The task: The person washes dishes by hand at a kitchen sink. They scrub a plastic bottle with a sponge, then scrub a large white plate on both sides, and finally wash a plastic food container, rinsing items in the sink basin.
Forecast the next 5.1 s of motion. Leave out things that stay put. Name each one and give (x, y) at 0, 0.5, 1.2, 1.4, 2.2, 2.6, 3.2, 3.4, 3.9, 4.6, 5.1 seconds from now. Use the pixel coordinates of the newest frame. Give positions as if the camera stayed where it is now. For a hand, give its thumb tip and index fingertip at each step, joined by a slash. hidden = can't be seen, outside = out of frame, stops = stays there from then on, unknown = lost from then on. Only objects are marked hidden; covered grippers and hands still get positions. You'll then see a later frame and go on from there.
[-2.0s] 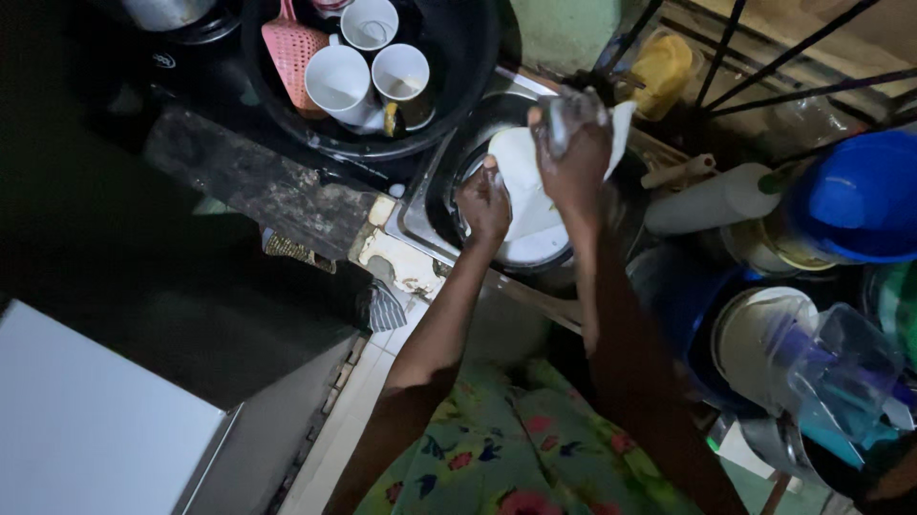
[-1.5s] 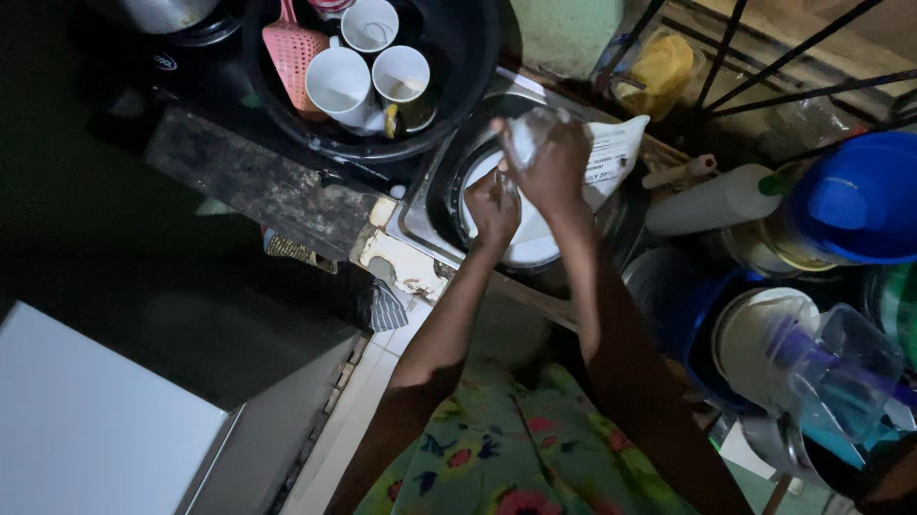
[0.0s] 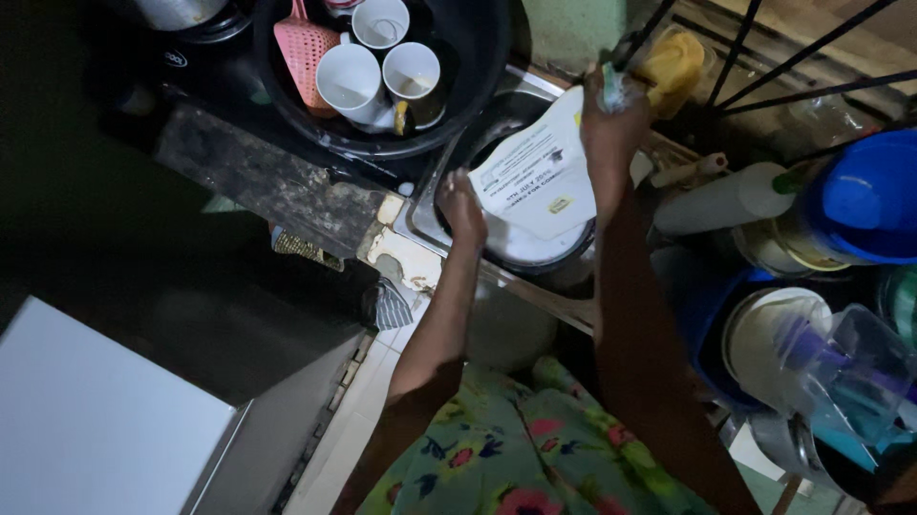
large white square plate: (542, 169) (556, 168) (544, 169) (544, 170) (548, 157) (541, 153) (537, 145) (546, 130) (543, 130) (519, 77) (412, 20)
yellow and green sponge: (613, 90) (539, 137) (605, 99) (612, 79) (528, 131) (550, 126) (585, 105) (542, 148) (613, 115) (511, 136) (448, 35)
left hand: (464, 171)/(472, 173) (482, 139)/(492, 173) (458, 153)/(467, 154) (456, 151)/(466, 155) (478, 144)/(487, 179) (460, 143)/(486, 164) (455, 138)/(478, 142) (456, 134)/(481, 142) (453, 135)/(479, 144) (415, 117)/(453, 110) (345, 68)/(375, 55)
right hand: (591, 78)/(602, 81) (528, 132)/(546, 113) (589, 89)/(601, 88) (589, 74)/(601, 68) (513, 126)/(526, 105) (525, 129)/(539, 96) (571, 81)/(592, 56) (530, 144)/(552, 104) (593, 104)/(617, 78) (495, 121)/(518, 82) (432, 28)/outside

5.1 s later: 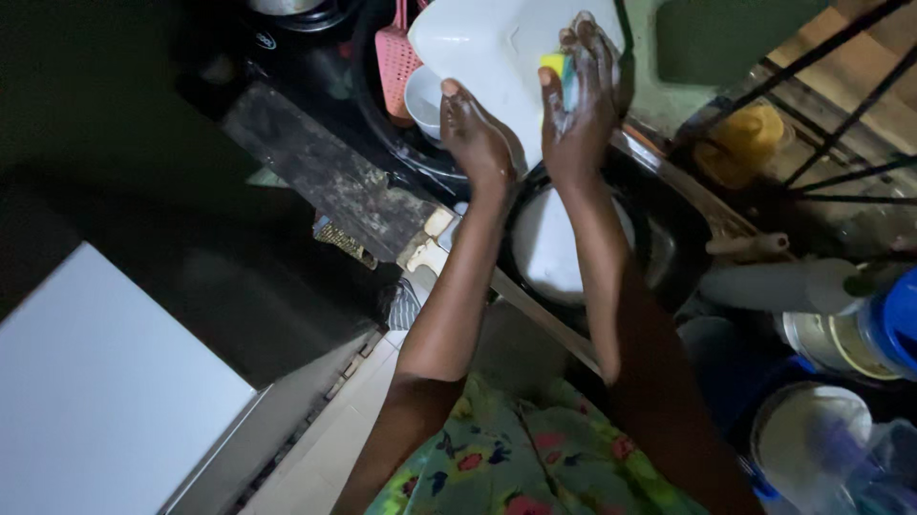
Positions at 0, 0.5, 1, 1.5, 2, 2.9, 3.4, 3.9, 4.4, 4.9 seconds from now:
large white square plate: (513, 50) (503, 37) (485, 40) (479, 46) (467, 74) stops
yellow and green sponge: (560, 77) (544, 63) (525, 83) (522, 100) (556, 151) (594, 196) (658, 212) (797, 341) outside outside
left hand: (449, 86)/(476, 79) (470, 74)/(479, 68) (472, 88)/(457, 74) (509, 123)/(469, 108) (542, 164)/(543, 145) (574, 190)/(589, 172) (640, 208)/(652, 192) (754, 324)/(761, 331) outside outside
right hand: (548, 68)/(567, 35) (534, 53)/(549, 33) (515, 74)/(530, 51) (513, 95)/(527, 70) (549, 146)/(563, 117) (586, 193)/(605, 167) (650, 217)/(673, 193) (781, 340)/(821, 337) outside outside

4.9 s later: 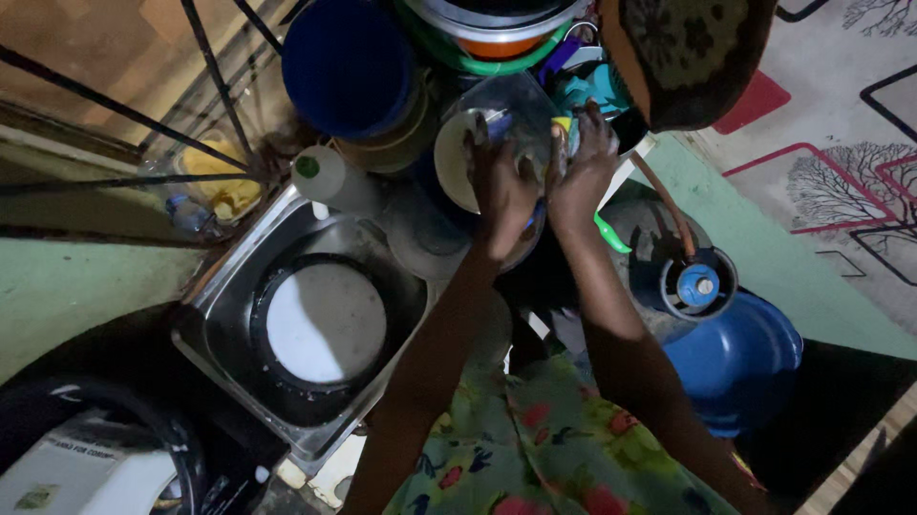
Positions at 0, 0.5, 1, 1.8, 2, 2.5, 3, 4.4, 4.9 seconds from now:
yellow and green sponge: (566, 133) (586, 129) (575, 139) (420, 203) (328, 245) (225, 354) (275, 355) (198, 376) (212, 366)
clear plastic food container: (504, 122) (525, 124) (525, 130) (393, 164) (314, 203) (226, 332) (285, 334) (252, 314) (268, 308)
left hand: (526, 159)/(520, 135) (529, 160)/(520, 114) (509, 178)/(513, 127) (387, 259)/(366, 210) (319, 312)/(285, 271) (225, 432)/(162, 454) (277, 398)/(254, 401) (201, 406)/(198, 385) (208, 393)/(209, 381)
right hand: (557, 128)/(579, 110) (574, 114)/(589, 109) (562, 127)/(584, 119) (405, 207)/(413, 187) (316, 255)/(324, 228) (228, 368)/(216, 347) (274, 367)/(261, 351) (205, 405)/(194, 395) (221, 371)/(199, 356)

